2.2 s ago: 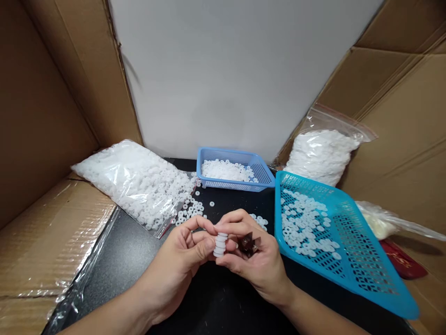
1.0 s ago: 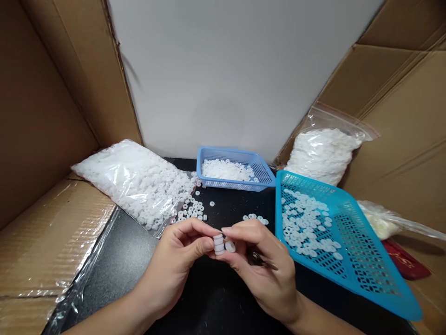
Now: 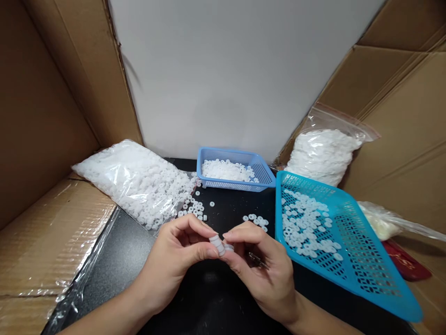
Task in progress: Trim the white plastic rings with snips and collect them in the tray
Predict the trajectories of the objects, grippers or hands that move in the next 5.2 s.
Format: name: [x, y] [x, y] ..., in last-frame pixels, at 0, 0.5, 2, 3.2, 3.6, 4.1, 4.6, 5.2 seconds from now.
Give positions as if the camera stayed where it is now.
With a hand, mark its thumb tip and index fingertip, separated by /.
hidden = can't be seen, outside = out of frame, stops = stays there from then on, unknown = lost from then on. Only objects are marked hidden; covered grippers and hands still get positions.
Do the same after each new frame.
stack of white plastic rings: [218, 245] [220, 240] [216, 242] [212, 235] [213, 236] [214, 239] [214, 240] [214, 243]
brown metal snips: [254, 258] [257, 253] [261, 224] [224, 246] [224, 247] hidden hidden hidden
left hand: [227, 244]/[213, 240] [220, 236]/[208, 242] [226, 258]/[209, 239] [222, 245]/[202, 238] [224, 248]/[203, 240] [225, 255]/[205, 243] stops
right hand: [223, 248]/[224, 245] [226, 242]/[228, 245] [261, 225]/[248, 182] [233, 246]/[215, 228] [233, 246]/[214, 228] [236, 250]/[213, 229] [237, 254]/[216, 231] [237, 254]/[216, 233]

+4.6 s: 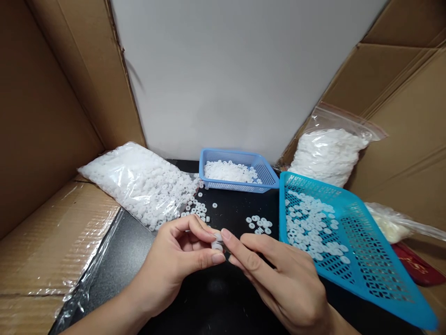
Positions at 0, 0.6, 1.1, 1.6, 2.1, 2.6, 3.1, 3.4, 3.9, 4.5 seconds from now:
stack of white plastic rings: [217, 242] [217, 245] [214, 253] [212, 257] [210, 265] [212, 270] [219, 257] [220, 258] [220, 255] [220, 259]
brown metal snips: hidden hidden hidden hidden hidden hidden [259, 233] [263, 236] [244, 245] hidden
left hand: [230, 256]/[210, 243] [231, 258]/[210, 246] [229, 282]/[211, 245] [229, 284]/[210, 247] [224, 286]/[211, 251] [226, 287]/[215, 249] [224, 262]/[218, 225] [225, 263]/[217, 229] [228, 268]/[217, 225] [230, 273]/[224, 221]
right hand: [241, 256]/[219, 232] [240, 256]/[219, 235] [241, 265]/[218, 243] [239, 268]/[215, 246] [240, 272]/[213, 255] [237, 268]/[209, 253] [255, 233]/[243, 207] [254, 237]/[241, 215] [249, 245]/[234, 220] [246, 253]/[223, 240]

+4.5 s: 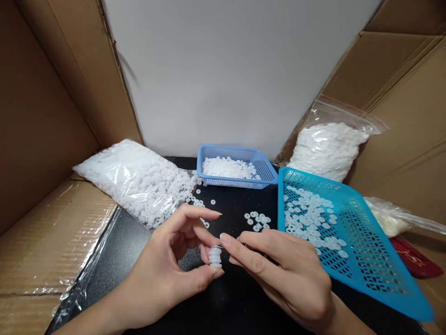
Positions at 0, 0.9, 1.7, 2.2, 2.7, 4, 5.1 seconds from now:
brown metal snips: hidden hidden [238, 254] [235, 252] [234, 251] [229, 252] [241, 237]
left hand: [226, 271]/[220, 219] [225, 276]/[223, 222] [215, 254]/[222, 212] [209, 254]/[223, 215] [212, 251]/[221, 210] [209, 256]/[223, 207] [224, 261]/[216, 204]
right hand: [243, 250]/[219, 237] [247, 263]/[219, 244] [237, 254]/[229, 247] [237, 251]/[228, 249] [236, 251]/[224, 247] [234, 254]/[219, 250] [222, 241]/[210, 230]

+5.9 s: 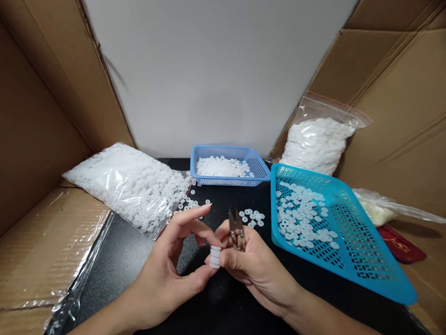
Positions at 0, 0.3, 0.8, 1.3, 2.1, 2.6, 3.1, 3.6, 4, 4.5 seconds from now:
stack of white plastic rings: [215, 257] [215, 259] [209, 251] [215, 257] [210, 251] [219, 259] [218, 258] [217, 260] [209, 243] [207, 244]
brown metal snips: [237, 232] [237, 229] [249, 228] [234, 237] [232, 237] [249, 255] [264, 231] [261, 236] [238, 242] [219, 247]
left hand: [216, 265]/[208, 208] [213, 264]/[208, 210] [204, 258]/[210, 212] [216, 263]/[210, 210] [210, 257]/[212, 216] [220, 256]/[211, 206] [222, 267]/[211, 203] [218, 262]/[210, 201] [211, 244]/[202, 206] [211, 249]/[199, 220]
right hand: [213, 262]/[217, 242] [225, 232]/[222, 247] [225, 218]/[217, 204] [213, 253]/[215, 247] [217, 254]/[208, 242] [215, 253]/[208, 259] [233, 224]/[224, 226] [236, 232]/[223, 226] [240, 249]/[232, 209] [230, 248]/[211, 227]

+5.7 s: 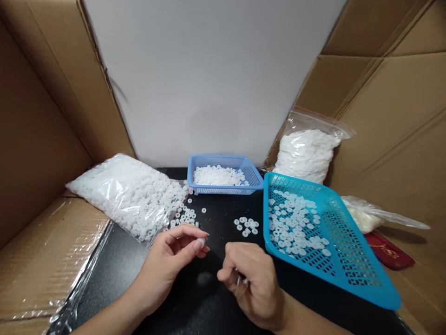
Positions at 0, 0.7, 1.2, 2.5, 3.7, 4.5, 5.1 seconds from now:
stack of white plastic rings: hidden hidden hidden hidden [234, 247] [239, 258] [234, 244]
brown metal snips: [240, 278] hidden hidden hidden [265, 246] [270, 255] [262, 245]
left hand: [205, 239]/[205, 237] [207, 193]/[207, 185] [201, 200]/[202, 191] [196, 217]/[194, 215] [237, 242]/[233, 245] [242, 248]/[236, 246] [243, 246]/[231, 235]
right hand: [216, 276]/[219, 284] outside outside outside [233, 252]/[233, 245] [234, 265]/[235, 255] [236, 249]/[237, 235]

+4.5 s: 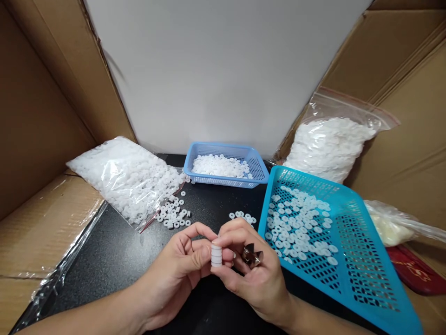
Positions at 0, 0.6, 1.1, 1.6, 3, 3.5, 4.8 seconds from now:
stack of white plastic rings: [216, 255] [211, 239] [201, 231] [204, 235] [208, 242] [208, 245] [209, 246]
brown metal snips: [252, 257] [244, 245] [233, 243] [216, 243] [216, 249] hidden [245, 246]
left hand: [219, 245]/[215, 242] [220, 244]/[212, 230] [205, 228]/[203, 224] [212, 242]/[200, 233] [216, 251]/[202, 241] [217, 251]/[205, 245] [216, 253]/[209, 239]
right hand: [210, 261]/[213, 251] [213, 245]/[218, 230] [229, 257]/[213, 215] [228, 247]/[210, 228] [232, 254]/[212, 234] [234, 257]/[212, 236] [232, 251]/[218, 223]

